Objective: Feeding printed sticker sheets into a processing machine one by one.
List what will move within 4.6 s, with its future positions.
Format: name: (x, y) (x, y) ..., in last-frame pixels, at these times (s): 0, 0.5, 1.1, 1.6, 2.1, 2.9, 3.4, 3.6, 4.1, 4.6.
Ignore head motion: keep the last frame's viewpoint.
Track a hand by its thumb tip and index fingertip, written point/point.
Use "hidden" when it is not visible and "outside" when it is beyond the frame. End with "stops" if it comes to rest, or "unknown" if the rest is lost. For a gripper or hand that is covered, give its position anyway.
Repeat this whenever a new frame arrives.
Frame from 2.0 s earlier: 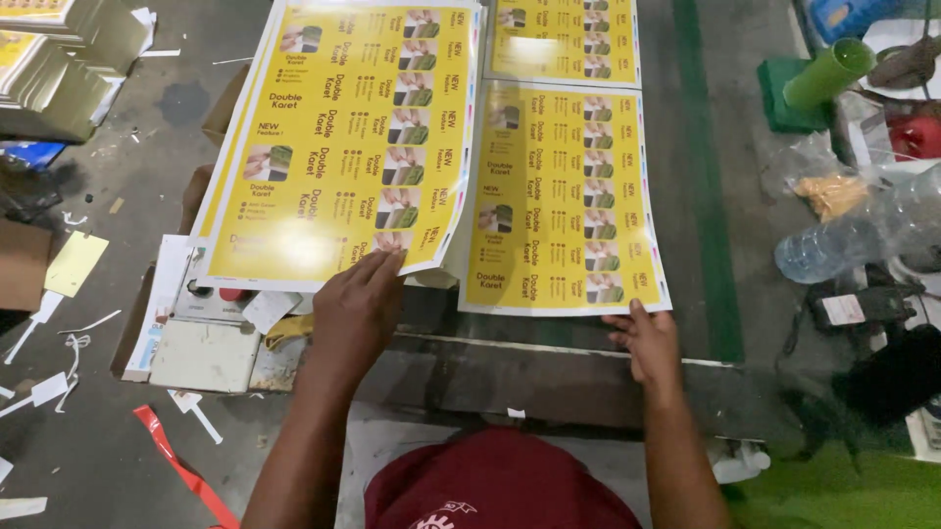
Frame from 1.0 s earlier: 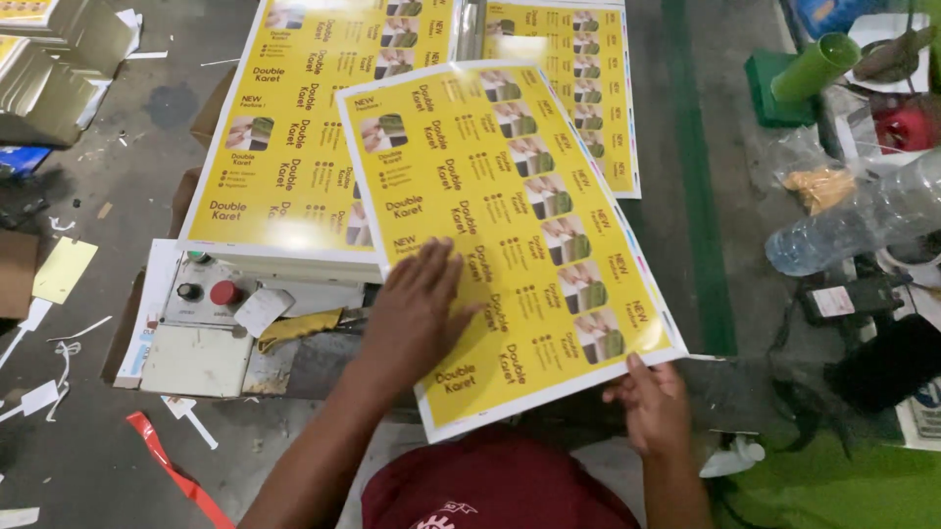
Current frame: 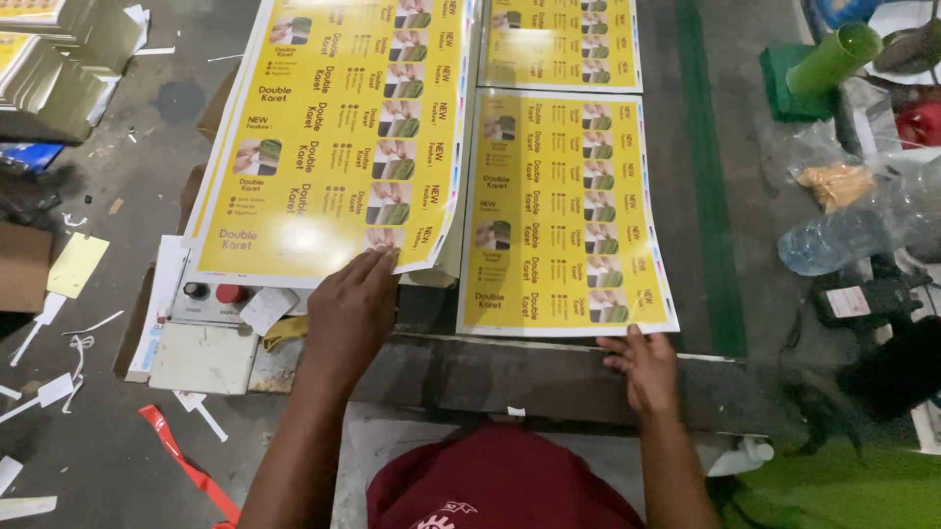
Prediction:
yellow printed sticker sheet: (563, 209) (559, 80) (559, 80) (559, 80) (559, 80) (559, 80) hidden hidden hidden hidden
yellow printed sticker sheet: (341, 135) (367, 165) (511, 230) (583, 269) (562, 218) (561, 58) stops
yellow printed sticker sheet: hidden (326, 127) (326, 127) (326, 127) (340, 135) (443, 218) (569, 252) (587, 261) (562, 239) (564, 56)
yellow printed sticker sheet: hidden hidden hidden hidden hidden (297, 123) (297, 123) (297, 123) (342, 131) (331, 140)
left hand: (394, 274)/(397, 250) (446, 310)/(449, 293) (470, 300)/(454, 258) (391, 283)/(381, 251) (392, 268)/(392, 250) (556, 368)/(551, 340) (404, 265)/(377, 227) (396, 282)/(377, 242) (380, 273)/(380, 251) (388, 283)/(391, 263)
right hand: (636, 327)/(633, 318) (591, 333)/(587, 312) (638, 363)/(626, 353) (672, 401)/(663, 396) (632, 340)/(629, 331) (573, 343)/(561, 337) (674, 390)/(662, 384) (678, 407)/(669, 405) (637, 377)/(635, 370) (622, 326)/(629, 314)

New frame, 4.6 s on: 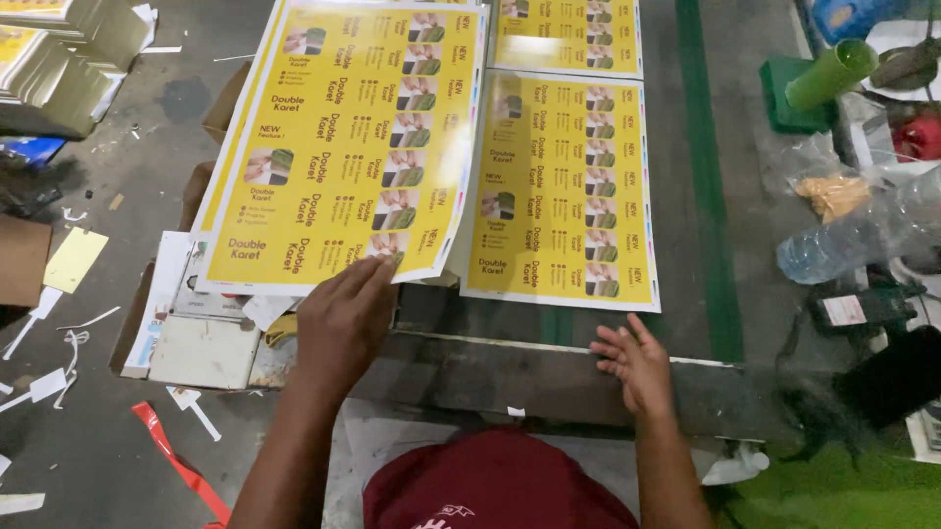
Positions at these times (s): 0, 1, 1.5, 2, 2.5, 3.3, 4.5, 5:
yellow printed sticker sheet: (350, 144) (572, 249) (579, 270) (567, 204) (570, 58) (570, 58) (570, 58) hidden
yellow printed sticker sheet: hidden (335, 118) (357, 146) (358, 149) (426, 200) (608, 261) (565, 41) (565, 41)
yellow printed sticker sheet: hidden hidden hidden hidden (261, 132) (261, 132) (395, 178) (480, 227)
left hand: (393, 285)/(397, 265) (403, 271)/(366, 228) (380, 281)/(380, 257) (390, 273)/(391, 260) (518, 334)/(517, 319) (400, 287)/(370, 242) (477, 315)/(480, 302) (500, 331)/(492, 296)
right hand: (623, 332)/(629, 320) (670, 397)/(661, 386) (654, 412)/(648, 406) (622, 320)/(621, 315) (557, 359)/(554, 332) (680, 407)/(672, 400) (574, 358)/(569, 334) (618, 357)/(607, 345)

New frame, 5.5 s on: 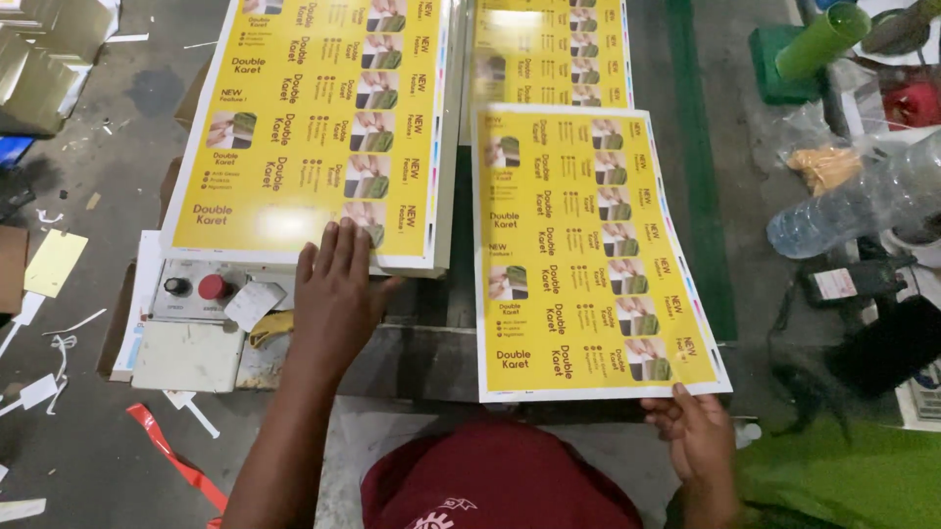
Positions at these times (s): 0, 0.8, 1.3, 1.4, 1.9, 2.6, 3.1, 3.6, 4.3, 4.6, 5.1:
yellow printed sticker sheet: (591, 250) (550, 189) (534, 41) (534, 41) (534, 41) (534, 41) (534, 41) (534, 41) hidden hidden hidden
yellow printed sticker sheet: (313, 118) (322, 142) (398, 210) (425, 221) (548, 234) (551, 244) (534, 60) stops
yellow printed sticker sheet: hidden hidden (237, 127) (237, 127) (237, 127) (319, 133) (315, 142) (409, 225) (554, 259) (568, 255) (558, 197)
yellow printed sticker sheet: hidden hidden hidden hidden hidden hidden hidden (239, 120) (239, 120) (314, 117) (327, 118)
left hand: (395, 278)/(359, 233) (373, 270)/(376, 247) (510, 334)/(510, 312) (539, 358)/(535, 324) (403, 268)/(371, 223) (384, 274)/(381, 254) (390, 285)/(389, 269) (546, 366)/(537, 339) (380, 276)/(351, 232) (352, 268)/(350, 251) (364, 260)/(362, 250)
right hand: (682, 388)/(673, 381) (618, 307)/(615, 300) (548, 354)/(542, 330) (548, 348)/(539, 330) (659, 364)/(652, 357) (620, 374)/(613, 376) (612, 315)/(618, 300) (560, 339)/(550, 332) (665, 386)/(659, 383) (665, 398)/(660, 392) (633, 301)/(629, 294)

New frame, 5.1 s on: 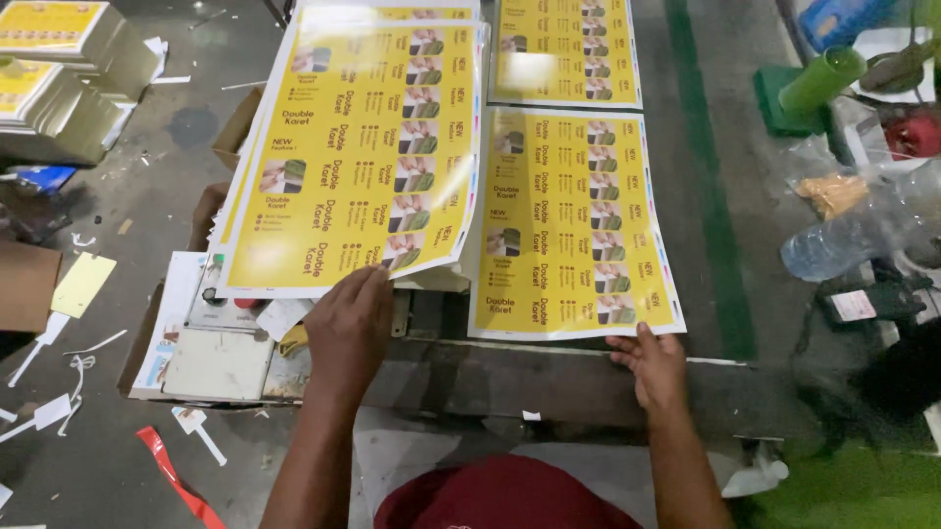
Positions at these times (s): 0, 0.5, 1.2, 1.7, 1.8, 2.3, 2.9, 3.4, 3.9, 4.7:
yellow printed sticker sheet: (570, 220) (596, 44) (596, 44) (596, 44) (596, 44) (596, 44) (596, 44) hidden hidden hidden
yellow printed sticker sheet: (362, 150) (397, 200) (579, 265) (594, 267) (589, 255) (602, 73) stops
yellow printed sticker sheet: hidden (260, 131) (260, 131) (375, 129) (377, 130) (388, 142) (537, 216) (608, 271) (638, 254) (670, 17)
yellow printed sticker sheet: hidden hidden hidden hidden hidden hidden (461, 72) (461, 72) (493, 94) (555, 110)
left hand: (389, 279)/(387, 270) (461, 333)/(462, 312) (440, 283)/(419, 244) (411, 274)/(406, 257) (412, 275)/(406, 259) (407, 286)/(415, 261) (556, 383)/(549, 344) (428, 284)/(395, 236) (396, 275)/(401, 253) (444, 311)/(448, 291)
right hand: (645, 326)/(641, 320) (580, 340)/(575, 321) (662, 398)/(654, 390) (651, 401)/(644, 395) (640, 387)/(633, 381) (620, 341)/(629, 324) (578, 362)/(562, 350) (679, 404)/(671, 396) (671, 405)/(663, 398) (596, 341)/(591, 320)

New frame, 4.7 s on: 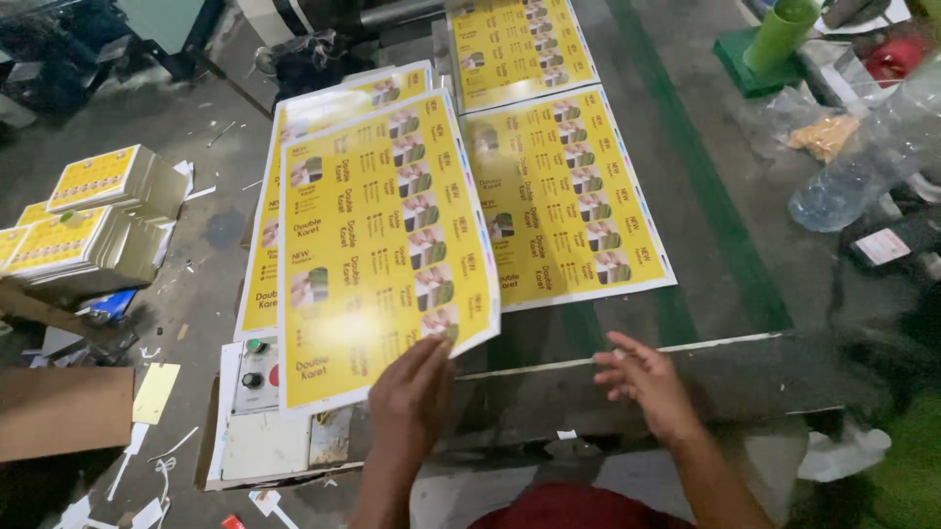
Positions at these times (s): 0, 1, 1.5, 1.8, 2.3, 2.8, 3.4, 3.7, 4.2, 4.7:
yellow printed sticker sheet: (382, 247) (599, 304) (588, 279) (565, 230) (442, 7) stops
yellow printed sticker sheet: (269, 213) (269, 213) (362, 224) (353, 225) (411, 263) (524, 290) (611, 290) (594, 266) (520, 234) (460, 59)
yellow printed sticker sheet: hidden hidden hidden hidden (272, 214) (272, 214) (354, 219) (351, 225) (343, 234) (341, 239)
left hand: (448, 364)/(446, 345) (422, 336)/(384, 294) (391, 345)/(391, 322) (393, 341)/(392, 319) (481, 377)/(481, 347) (508, 380)/(490, 331) (403, 340)/(395, 312) (396, 345)/(392, 321) (399, 354)/(395, 331) (406, 357)/(400, 330)
right hand: (617, 355)/(611, 333) (740, 403)/(734, 397) (701, 386)/(694, 382) (657, 312)/(654, 306) (598, 366)/(585, 341) (654, 369)/(642, 356) (722, 409)/(714, 401) (708, 389)/(701, 378) (646, 323)/(640, 321) (610, 253)/(610, 245)

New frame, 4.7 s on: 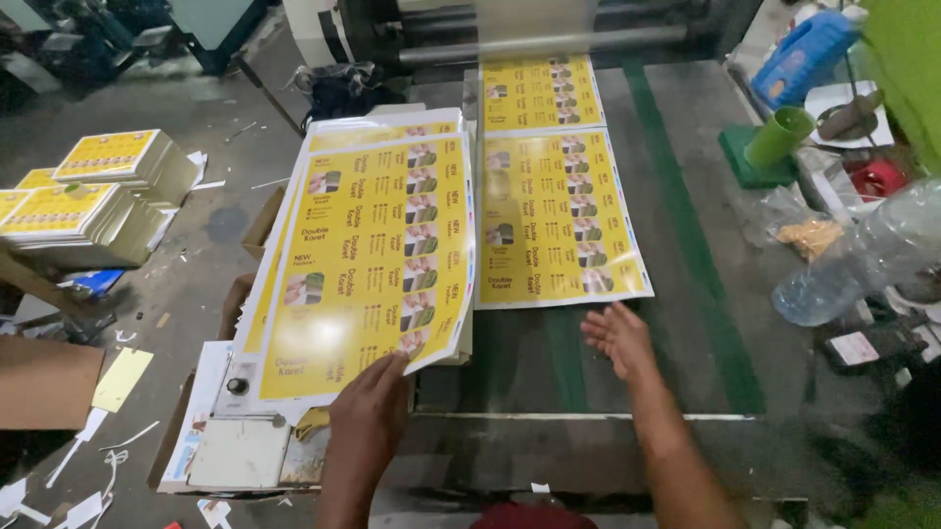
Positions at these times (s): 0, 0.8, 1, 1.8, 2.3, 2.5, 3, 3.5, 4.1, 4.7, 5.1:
yellow printed sticker sheet: (375, 264) (547, 306) (589, 311) (559, 254) (548, 98) stops
yellow printed sticker sheet: hidden (363, 241) (363, 241) (370, 257) (422, 287) (467, 289) (570, 310) (582, 311) (561, 237) (565, 179) (565, 179)
yellow printed sticker sheet: hidden hidden hidden hidden (325, 240) (325, 240) (325, 240) (382, 243) (379, 251) (467, 303) (547, 331)
left hand: (406, 387)/(404, 359) (484, 382)/(476, 354) (456, 372)/(417, 330) (423, 383)/(424, 358) (514, 411)/(511, 385) (559, 433)/(556, 394) (456, 372)/(417, 327) (423, 377)/(422, 354) (419, 370)/(424, 351) (562, 432)/(554, 390) (437, 352)/(406, 315)
right hand: (608, 314)/(608, 306) (659, 423)/(652, 408) (692, 444)/(684, 433) (622, 344)/(618, 339) (559, 420)/(546, 394) (573, 411)/(560, 397) (694, 441)/(685, 428) (679, 436)/(674, 427) (636, 335)/(635, 328) (590, 401)/(575, 392) (694, 427)/(694, 396)

